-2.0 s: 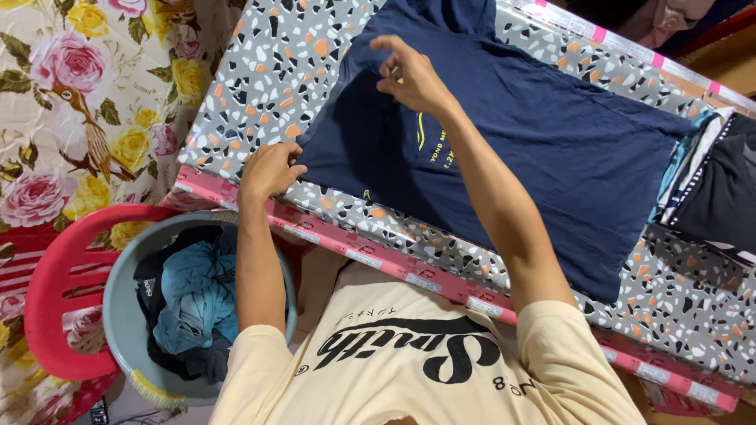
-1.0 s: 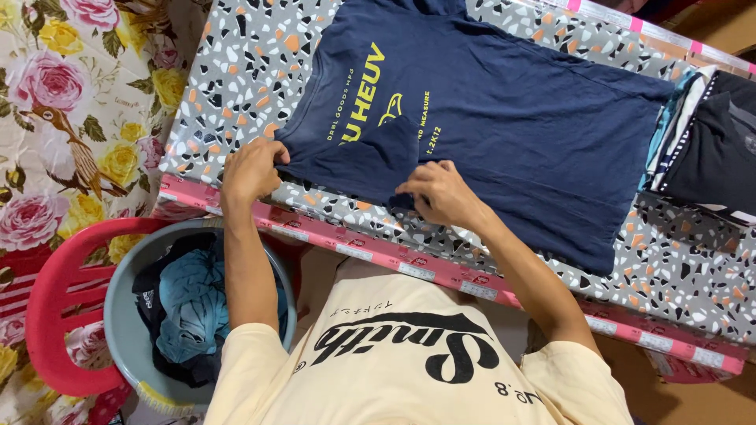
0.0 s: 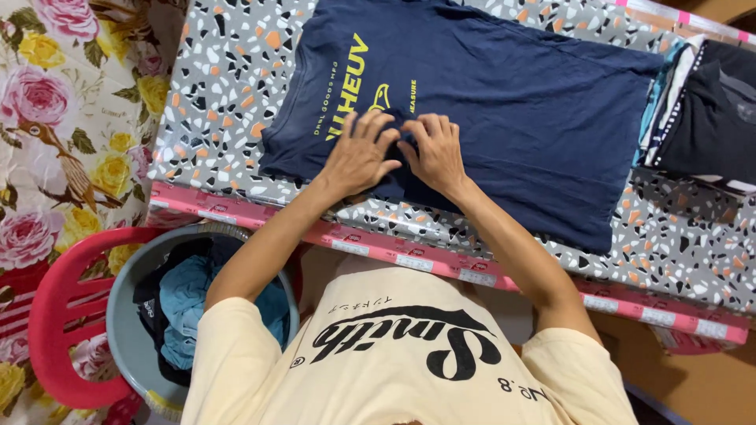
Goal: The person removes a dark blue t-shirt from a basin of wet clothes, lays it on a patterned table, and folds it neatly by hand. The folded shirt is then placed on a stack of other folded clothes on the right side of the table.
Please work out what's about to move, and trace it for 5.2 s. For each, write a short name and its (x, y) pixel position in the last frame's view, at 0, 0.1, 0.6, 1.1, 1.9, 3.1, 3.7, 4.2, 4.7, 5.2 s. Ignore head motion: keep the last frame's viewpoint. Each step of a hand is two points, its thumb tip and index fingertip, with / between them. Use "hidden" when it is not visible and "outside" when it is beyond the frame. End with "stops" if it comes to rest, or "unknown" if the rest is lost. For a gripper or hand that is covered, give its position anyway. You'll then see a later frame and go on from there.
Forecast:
navy blue t-shirt: (461, 112) (463, 111) (464, 117) (472, 116) (464, 116) (475, 135) (463, 152) (463, 153) (457, 146) (454, 144)
left hand: (400, 165)/(394, 133) (419, 174)/(419, 138) (433, 193)/(441, 155) (454, 188)/(470, 145) outside (347, 65)/(356, 46) (333, 130)/(327, 122) (400, 95)/(389, 74) (433, 119)/(431, 93) (414, 107)/(407, 73)
right hand: (398, 142)/(405, 127) (412, 157)/(419, 141) (538, 174)/(551, 161) (592, 184)/(604, 174) (600, 76)/(612, 49) (631, 138)/(636, 133) (602, 187)/(603, 183) (529, 139)/(533, 121) (517, 137)/(530, 109) (574, 140)/(603, 121)

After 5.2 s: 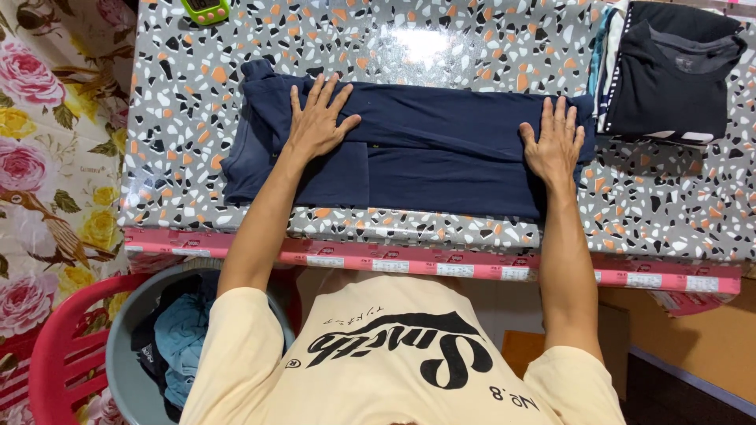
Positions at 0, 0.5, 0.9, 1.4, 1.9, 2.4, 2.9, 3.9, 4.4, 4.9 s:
left hand: (358, 117)/(348, 85) (322, 96)/(290, 67) (297, 90)/(279, 75) (286, 100)/(267, 80) (273, 105)/(262, 101) (285, 170)/(280, 160) (314, 187)/(308, 177) (274, 77)/(272, 78) (274, 58)/(267, 60) (269, 58)/(268, 53)
right hand: (523, 124)/(550, 101) (524, 124)/(550, 101) (526, 125)/(552, 101) (485, 104)/(498, 76) (340, 105)/(335, 68) (362, 143)/(352, 141) (313, 197)/(320, 173) (401, 97)/(399, 76) (391, 124)/(416, 80) (394, 157)/(394, 112)

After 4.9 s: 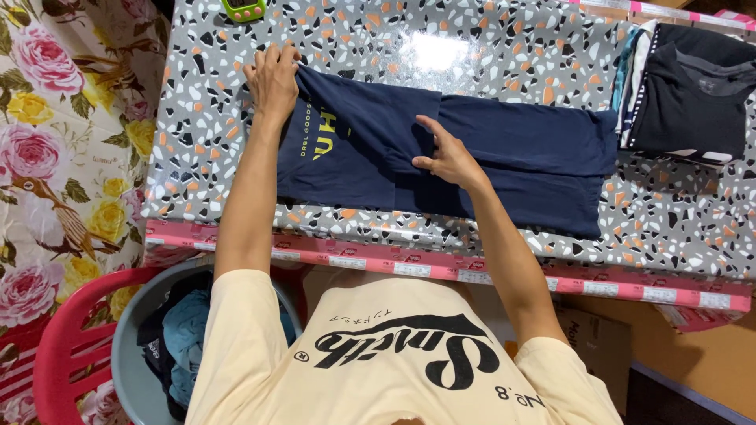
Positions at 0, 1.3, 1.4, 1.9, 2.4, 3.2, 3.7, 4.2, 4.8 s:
navy blue t-shirt: (437, 153) (439, 155) (438, 155) (439, 156) (440, 155) (435, 155) (435, 155) (392, 147) (383, 144)
left hand: (294, 61)/(294, 56) (391, 165)/(380, 146) (409, 154)/(400, 131) (438, 157)/(432, 100) (461, 175)/(462, 121) (480, 199)/(495, 152) (483, 193)/(493, 146) (472, 119)/(463, 104) (421, 122)/(410, 105)
right hand: (415, 165)/(418, 120) (409, 168)/(411, 160) (423, 150)/(424, 142) (517, 142)/(536, 118) (580, 176)/(612, 164) (581, 168)/(595, 174) (576, 151)/(579, 144) (467, 150)/(474, 125) (418, 170)/(415, 143)

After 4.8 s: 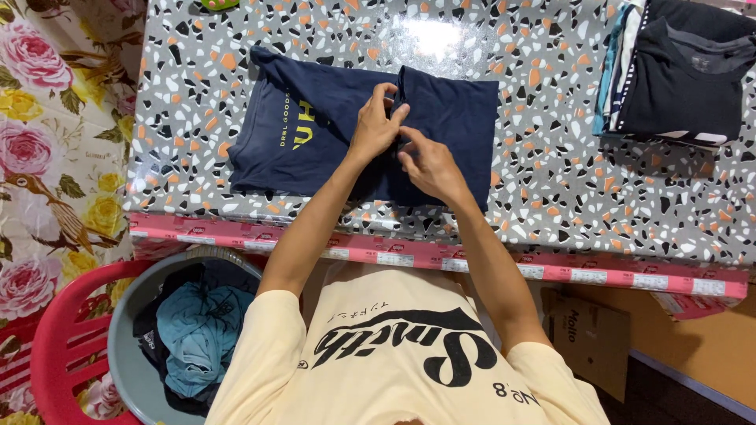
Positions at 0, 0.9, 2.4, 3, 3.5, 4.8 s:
left hand: (407, 109)/(396, 92) (408, 107)/(405, 106) (405, 129)/(396, 128) (400, 116)/(393, 126) (413, 145)/(393, 116) (436, 172)/(441, 118)
right hand: (404, 158)/(400, 130) (435, 115)/(423, 98) (438, 85)/(433, 71) (462, 70)/(466, 76) (456, 95)/(460, 89) (452, 163)/(454, 154)

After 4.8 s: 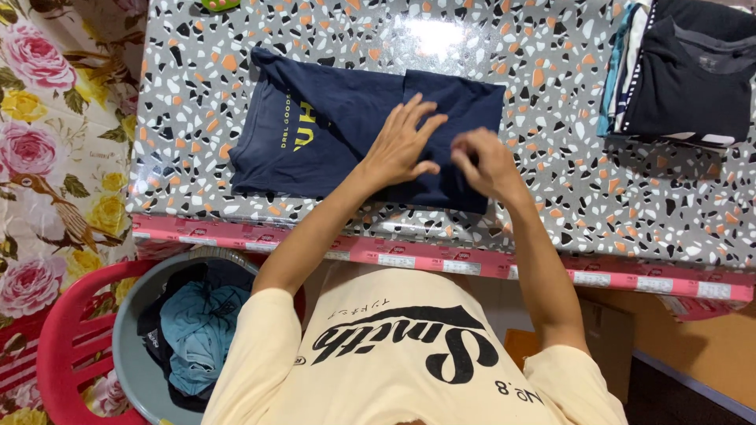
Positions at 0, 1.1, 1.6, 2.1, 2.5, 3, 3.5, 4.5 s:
navy blue t-shirt: (371, 133) (372, 136) (372, 135) (373, 135) (461, 130) (467, 128) (442, 124) (435, 122)
left hand: (436, 169)/(441, 115) (445, 138)/(420, 86) (444, 139)/(418, 87) (443, 135)/(419, 87) (442, 115)/(423, 74) (434, 87)/(432, 72) (401, 81)/(405, 83) (404, 113)/(379, 79)
right hand: (453, 161)/(455, 151) (474, 130)/(510, 97) (477, 153)/(494, 142) (486, 149)/(483, 129) (575, 131)/(585, 102) (514, 105)/(528, 50) (393, 133)/(404, 85) (424, 136)/(438, 98)

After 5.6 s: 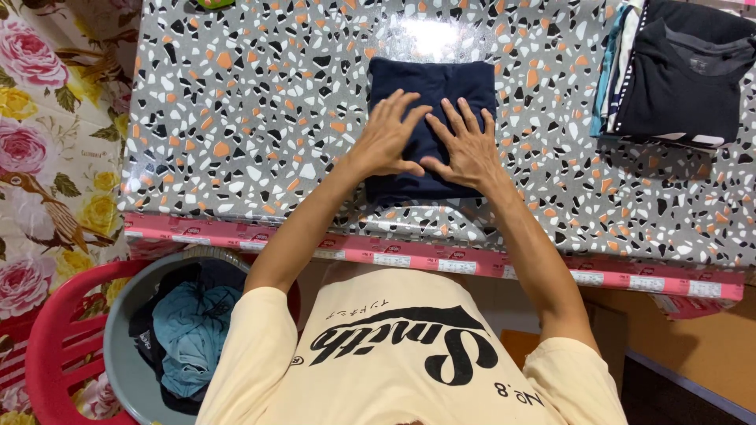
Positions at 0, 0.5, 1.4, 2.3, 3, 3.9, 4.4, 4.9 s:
navy blue t-shirt: (431, 130) (430, 131) (432, 133) (432, 133) (459, 87) (404, 150) (404, 151) (412, 135)
left hand: (419, 174)/(425, 106) (419, 198)/(427, 108) (428, 112)/(393, 66) (440, 147)/(419, 130) (392, 42)/(445, 61) (369, 98)/(357, 74) (373, 90)/(359, 79) (365, 80)/(357, 73)
right hand: (424, 157)/(431, 115) (446, 98)/(464, 69) (461, 94)/(485, 68) (465, 135)/(478, 125) (480, 135)/(478, 98) (414, 177)/(419, 160) (459, 152)/(460, 151) (467, 137)/(484, 136)

